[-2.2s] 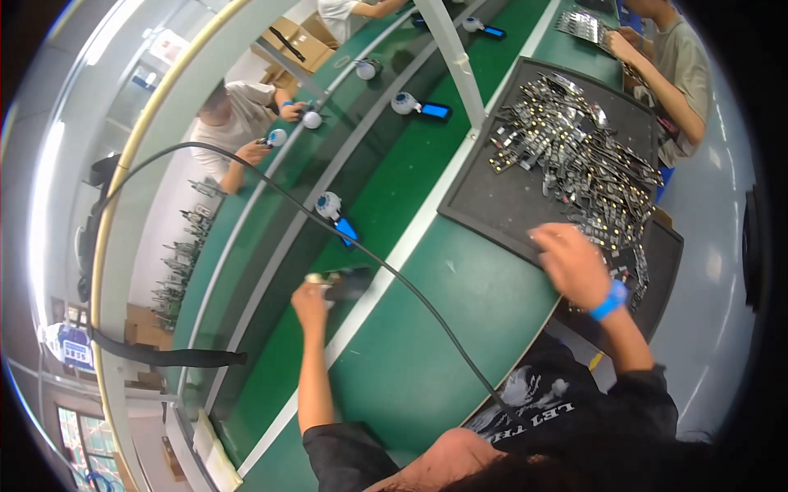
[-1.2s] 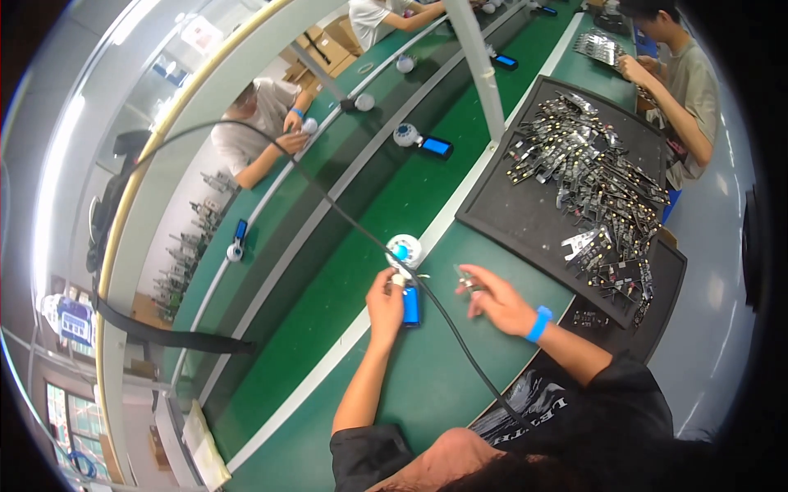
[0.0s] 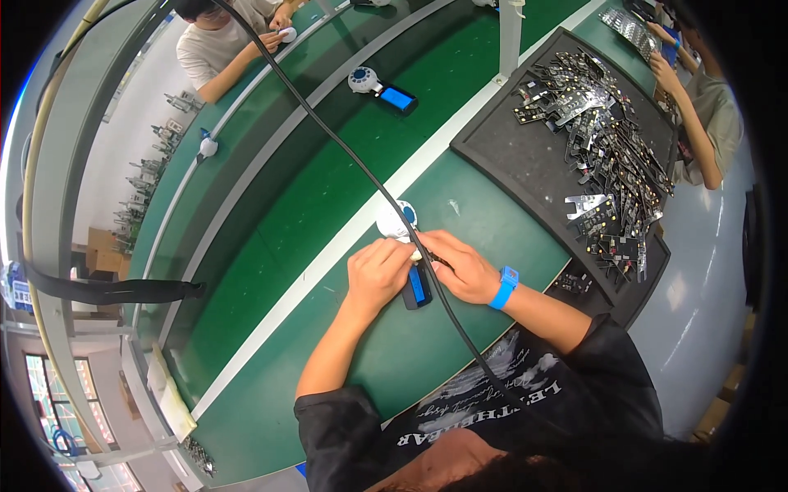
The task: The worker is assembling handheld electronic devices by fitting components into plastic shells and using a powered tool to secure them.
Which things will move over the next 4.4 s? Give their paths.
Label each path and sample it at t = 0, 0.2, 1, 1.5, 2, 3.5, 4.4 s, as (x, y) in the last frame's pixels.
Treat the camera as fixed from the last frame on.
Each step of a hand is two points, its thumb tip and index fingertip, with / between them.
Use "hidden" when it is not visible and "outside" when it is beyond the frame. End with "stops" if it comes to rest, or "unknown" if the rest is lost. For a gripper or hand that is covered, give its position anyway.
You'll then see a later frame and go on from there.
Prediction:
handheld fan with white head and blue battery: (406, 252) (406, 253) (440, 278) (223, 185) (204, 154) stops
handheld fan with white head and blue battery: (379, 90) (379, 90) (379, 90) (379, 90) (374, 141) (435, 245) (494, 263)
narrow black circuit board: (435, 256) (437, 256) (426, 288) hidden hidden hidden hidden
narrow black circuit board: hidden hidden hidden hidden (551, 209) (443, 261) (444, 267)
left hand: (408, 253)/(410, 248) (409, 255)/(411, 249) (415, 251)/(411, 241) (212, 203)/(215, 203) (349, 154)/(343, 151) (415, 257)/(417, 254) (431, 248)/(433, 237)
right hand: (436, 263)/(417, 231) (437, 263)/(419, 231) (455, 296)/(430, 267) (599, 234)/(585, 200) (548, 232)/(549, 194) (442, 268)/(427, 236) (454, 272)/(436, 257)

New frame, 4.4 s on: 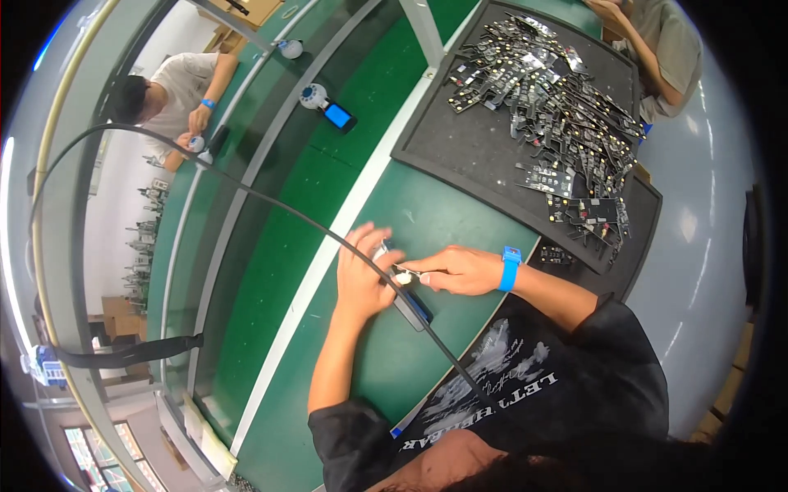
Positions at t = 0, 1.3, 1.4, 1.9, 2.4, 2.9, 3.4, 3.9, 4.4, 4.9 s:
handheld fan with white head and blue battery: (400, 289) (215, 174) (215, 174) (215, 174) hidden hidden hidden hidden hidden hidden
handheld fan with white head and blue battery: (326, 107) (330, 169) (346, 202) (360, 272) (349, 278) (346, 287) (349, 289) (349, 290) (354, 288) (358, 291)
narrow black circuit board: hidden hidden (547, 154) (403, 252) (400, 259) (398, 267) (399, 268) (408, 266) (406, 266) (390, 293)
left hand: (397, 261)/(395, 251) (325, 168)/(322, 163) (337, 199)/(334, 192) (373, 270)/(371, 260) (376, 268)/(375, 260) (388, 276)/(380, 276) (390, 279)/(384, 281) (399, 280)/(393, 275) (398, 282)/(392, 281) (384, 279)/(374, 259)
right hand: (422, 280)/(404, 268) (556, 173)/(565, 141) (535, 171)/(537, 139) (403, 260)/(388, 233) (406, 269)/(390, 239) (406, 267)/(388, 248) (411, 267)/(389, 249) (414, 268)/(401, 248) (413, 270)/(400, 250) (405, 290)/(384, 273)

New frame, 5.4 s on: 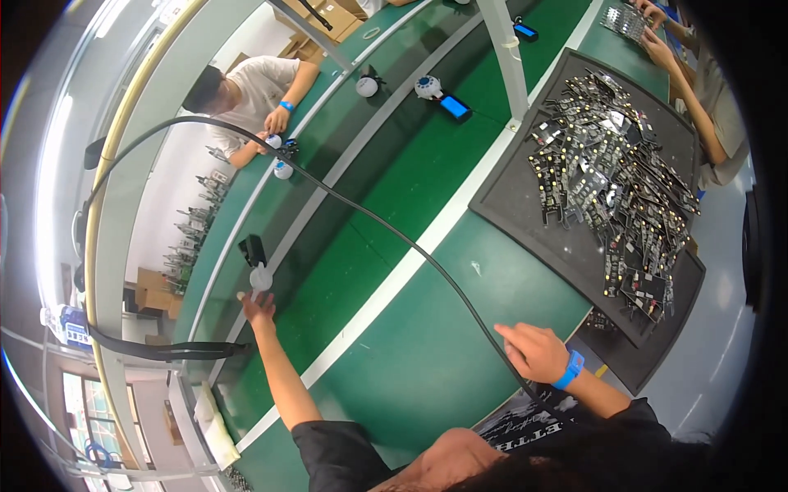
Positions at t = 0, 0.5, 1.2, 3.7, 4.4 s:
handheld fan with white head and blue battery: (256, 264) (235, 254) (235, 254) hidden hidden
handheld fan with white head and blue battery: (441, 98) (441, 98) (441, 98) (441, 98) (412, 246)
left hand: (253, 289)/(261, 286) (409, 388)/(413, 397) (231, 372)/(211, 343) (282, 219)/(276, 213) (392, 271)/(384, 255)
right hand: (510, 349)/(499, 328) (515, 339)/(501, 326) (521, 339)/(504, 330) (586, 184)/(541, 185) (568, 285)/(550, 268)

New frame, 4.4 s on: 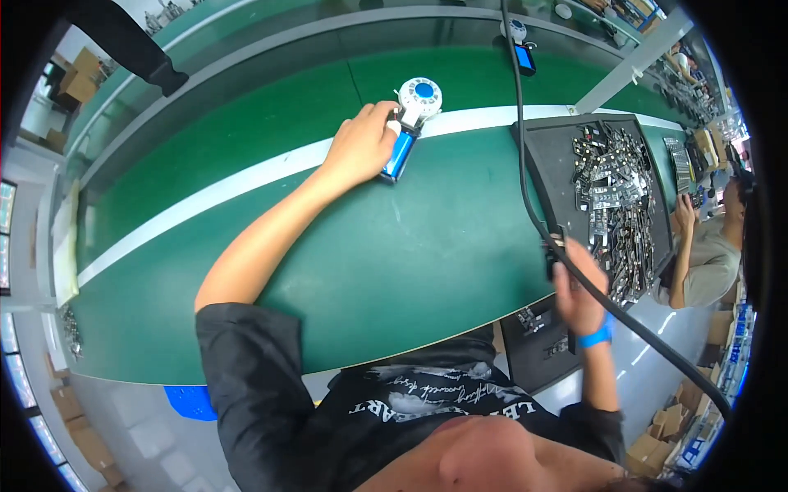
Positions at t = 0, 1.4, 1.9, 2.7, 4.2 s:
handheld fan with white head and blue battery: (409, 125) (430, 207) (430, 213) (440, 209) outside
handheld fan with white head and blue battery: (521, 47) hidden hidden hidden (408, 116)
narrow black circuit board: (554, 252) (479, 200) (464, 207) (457, 215) hidden
left hand: (396, 125)/(396, 106) (439, 197)/(447, 188) (436, 209)/(442, 201) (437, 205)/(435, 200) (393, 103)/(394, 99)
right hand: (565, 261)/(565, 234) (475, 224)/(483, 176) (466, 232)/(462, 186) (459, 234)/(452, 189) (564, 237)/(571, 218)

